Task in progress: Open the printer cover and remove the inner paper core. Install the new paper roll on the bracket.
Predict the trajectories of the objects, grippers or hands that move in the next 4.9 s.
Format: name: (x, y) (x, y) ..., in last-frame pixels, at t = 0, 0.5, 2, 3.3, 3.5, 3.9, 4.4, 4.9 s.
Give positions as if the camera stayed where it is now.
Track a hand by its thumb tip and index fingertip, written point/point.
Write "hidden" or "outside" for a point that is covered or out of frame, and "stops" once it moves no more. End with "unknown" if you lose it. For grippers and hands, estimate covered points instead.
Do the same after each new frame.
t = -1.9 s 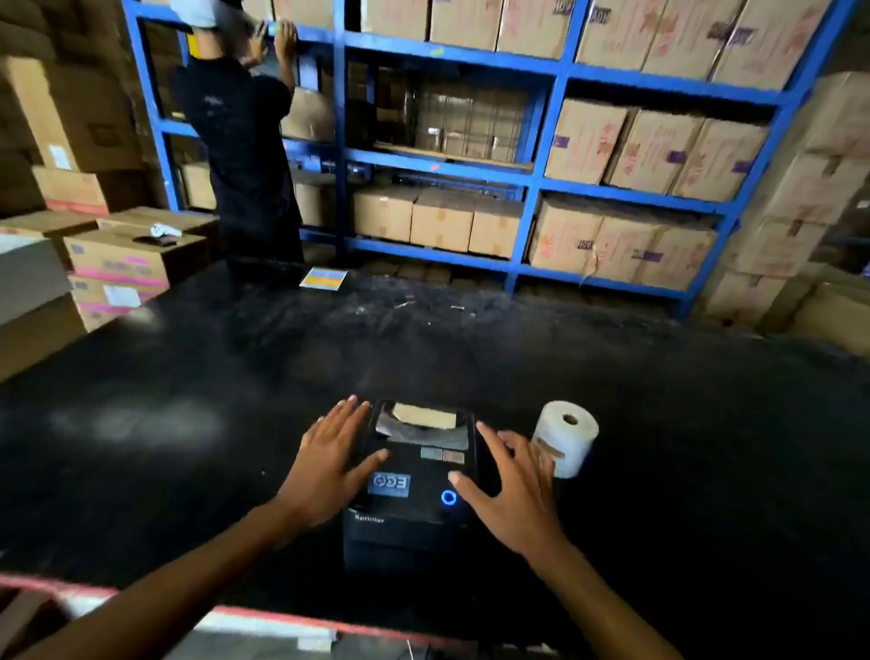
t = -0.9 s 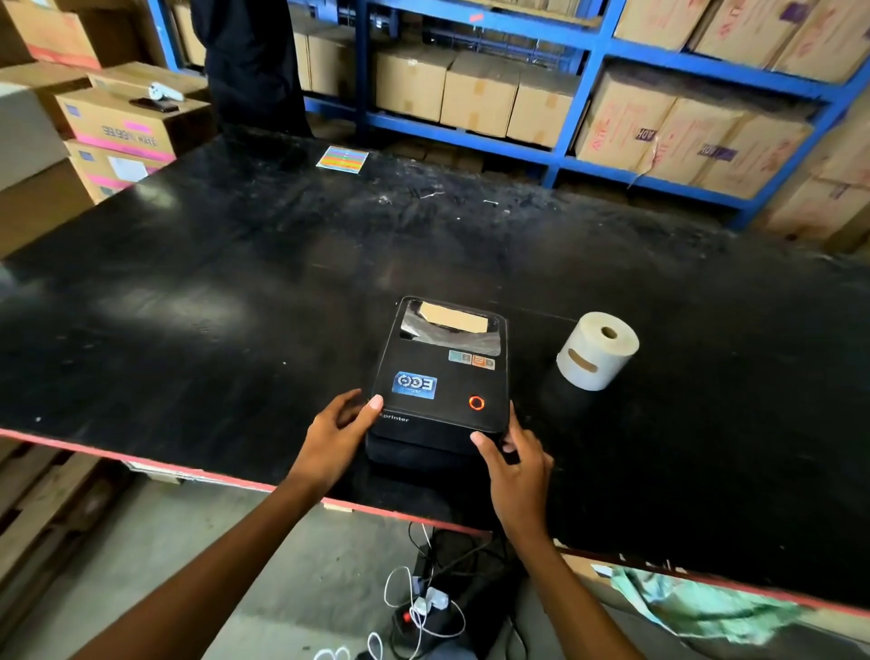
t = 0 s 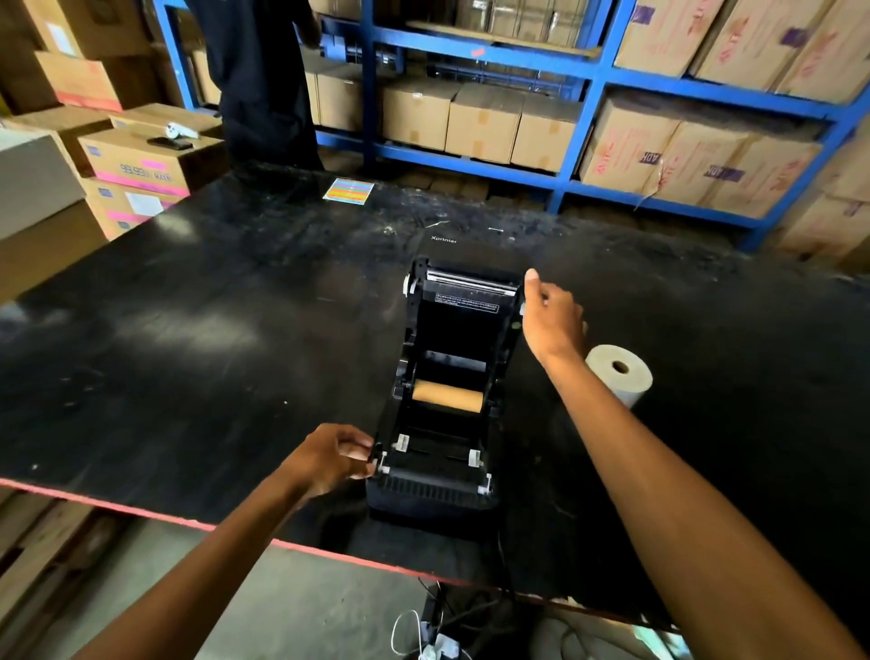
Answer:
white paper roll: (620, 374) (620, 374) (620, 374) (620, 374) (615, 380) (629, 382) (654, 395) (693, 404)
brown cardboard core: (447, 396) (446, 395) (657, 477) (640, 464) stops
black roll spindle: hidden (484, 397) (703, 480) (661, 493) stops
black spindle end plate: hidden (409, 387) (594, 440) (601, 435) stops
brown tape strip: (593, 396) (593, 396) (593, 396) (593, 396) (605, 389) (632, 374) (672, 395) (736, 412)
left hand: (372, 473)/(373, 450) (415, 405)/(406, 368) (580, 447)/(579, 438) (585, 379)/(591, 394) (577, 369)/(582, 392) (593, 364)/(590, 390) (657, 368)/(651, 387) (707, 379)/(701, 395)
right hand: (532, 272)/(522, 301) (468, 405)/(479, 392) (688, 479)/(689, 456) (661, 409)/(663, 389) (613, 396)/(620, 364) (650, 371)/(645, 374) (698, 391)/(702, 375) (719, 399)/(724, 402)

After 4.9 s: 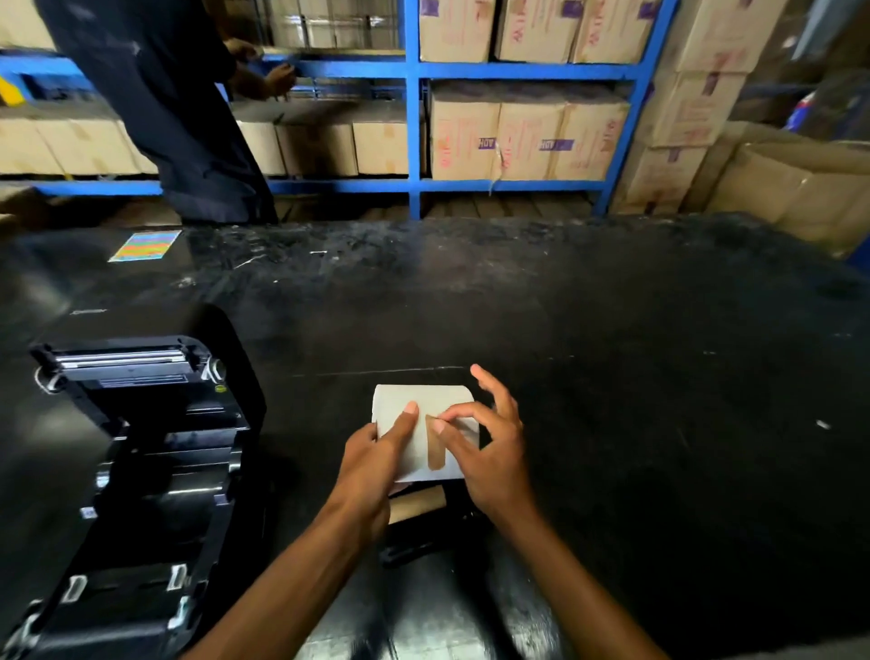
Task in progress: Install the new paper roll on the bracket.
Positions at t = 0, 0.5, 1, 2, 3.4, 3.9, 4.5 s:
white paper roll: (424, 431) (409, 459) (380, 481) (364, 449) (438, 405) (436, 423) (413, 429)
black roll spindle: (428, 539) (428, 539) (428, 539) (448, 438) (380, 399) (381, 414) (349, 433)
black spindle end plate: (367, 483) (367, 483) (367, 483) (367, 483) (367, 483) (361, 450) (354, 419)
brown tape strip: (435, 442) (520, 553) stops
left hand: (415, 405)/(429, 419) (394, 430)/(402, 447) (360, 453)/(367, 465) (324, 426)/(338, 434) (360, 410)/(370, 414) (358, 472)/(349, 465) (355, 459)/(350, 422)
right hand: (430, 425)/(435, 428) (504, 534)/(515, 541) (507, 526)/(520, 519) (492, 430)/(495, 427) (461, 375)/(446, 383) (457, 389)/(442, 393) (431, 394)/(416, 395)

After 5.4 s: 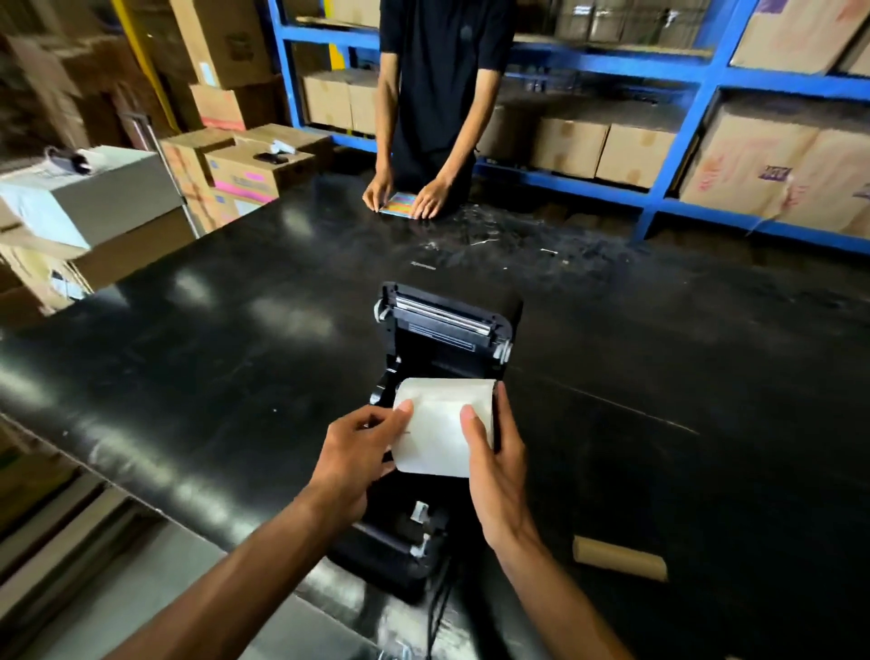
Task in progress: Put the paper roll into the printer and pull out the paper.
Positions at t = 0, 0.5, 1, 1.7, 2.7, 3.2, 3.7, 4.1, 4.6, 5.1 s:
white paper roll: (443, 426) (398, 405) (408, 432) (408, 431) (407, 435) (405, 437) (405, 439) stops
left hand: (413, 401)/(413, 423) (373, 394)/(383, 401) (386, 420)/(389, 416) (380, 427)/(369, 438) (380, 440)/(362, 450) (368, 450)/(353, 460) (360, 454)/(355, 460) (359, 453)/(360, 460) (363, 455)/(358, 464) (361, 458)/(351, 471)
right hand: (458, 407)/(486, 378) (411, 400)/(451, 372) (423, 436)/(458, 410) (421, 448)/(449, 440) (430, 463)/(434, 486) (428, 480)/(428, 491) (427, 491)/(426, 497) (422, 494)/(421, 494) (425, 490)/(422, 494) (427, 484)/(425, 493)

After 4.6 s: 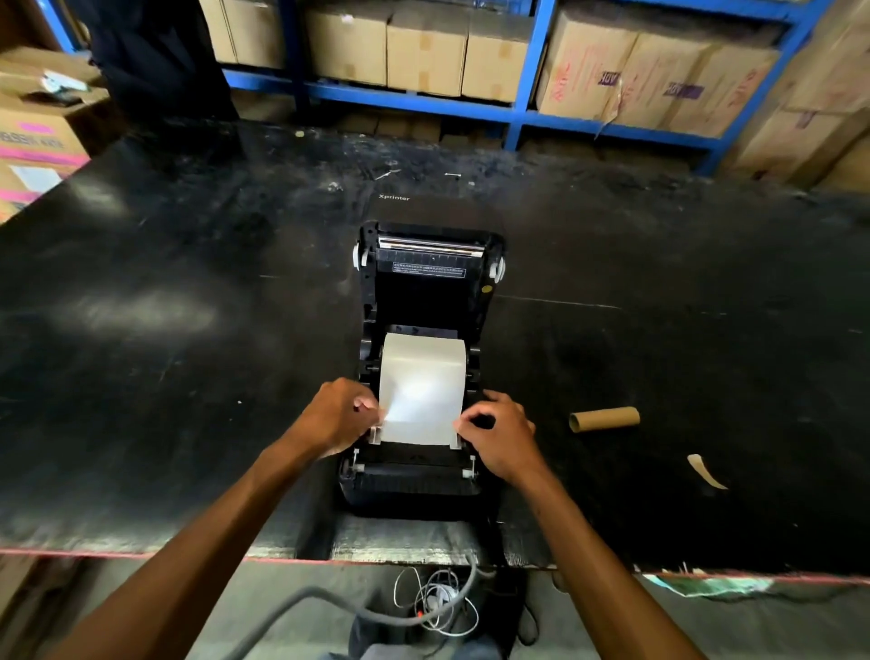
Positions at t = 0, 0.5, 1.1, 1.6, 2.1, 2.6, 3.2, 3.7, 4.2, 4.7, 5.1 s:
white paper roll: (421, 384) (421, 387) (417, 386) (417, 389) (418, 392) (428, 403) (431, 427) (432, 434) (429, 435) (417, 545) (417, 545)
left hand: (382, 409)/(379, 420) (382, 414)/(377, 429) (383, 413)/(378, 419) (380, 418)/(378, 425) (403, 452)/(397, 447) (398, 471)/(396, 470) (395, 512)/(393, 507) (395, 533)/(395, 524) (386, 555)/(386, 546) (352, 469)/(343, 477) (346, 444)/(351, 493)
right hand: (456, 420)/(454, 424) (456, 414)/(454, 423) (435, 461)/(442, 443) (440, 456)/(441, 445) (446, 445)/(445, 450) (445, 469)/(446, 473) (444, 508)/(446, 511) (445, 529)/(450, 534) (439, 559)/(445, 559) (457, 361)/(457, 355) (434, 230)/(451, 200)

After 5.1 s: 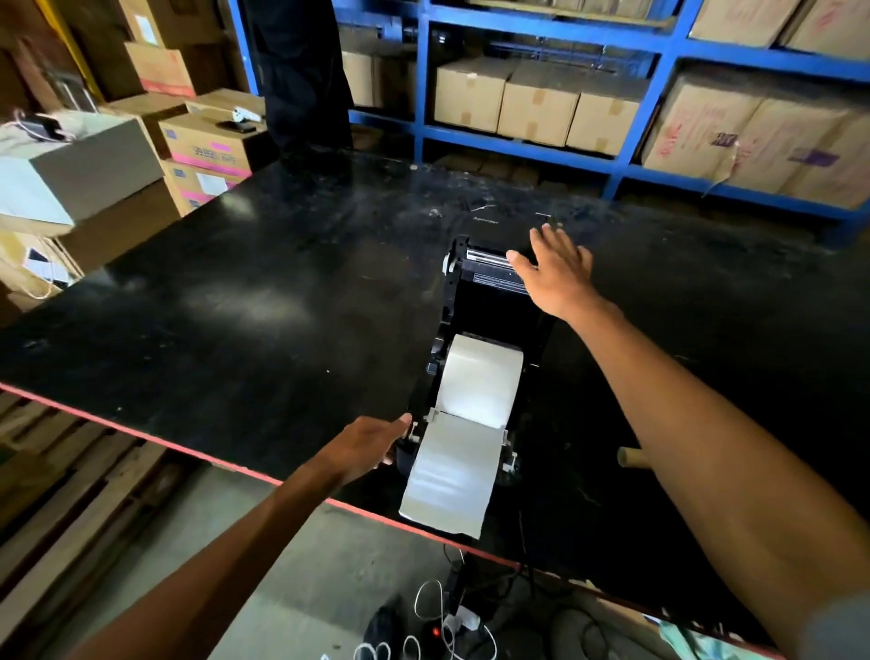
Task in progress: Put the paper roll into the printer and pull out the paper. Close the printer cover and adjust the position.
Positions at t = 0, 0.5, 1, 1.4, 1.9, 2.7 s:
black printer cover: (500, 269) (489, 335) (476, 381) stops
left hand: (409, 412)/(405, 453) (383, 381)/(402, 430) (414, 393)/(377, 388) (413, 403)/(409, 421) (410, 402)/(406, 427) (408, 400)/(404, 430)
right hand: (514, 249)/(534, 228) (511, 354)/(545, 306) (487, 447)/(538, 380) (509, 440)/(515, 414) (514, 441)/(511, 424) (514, 440)/(510, 428)

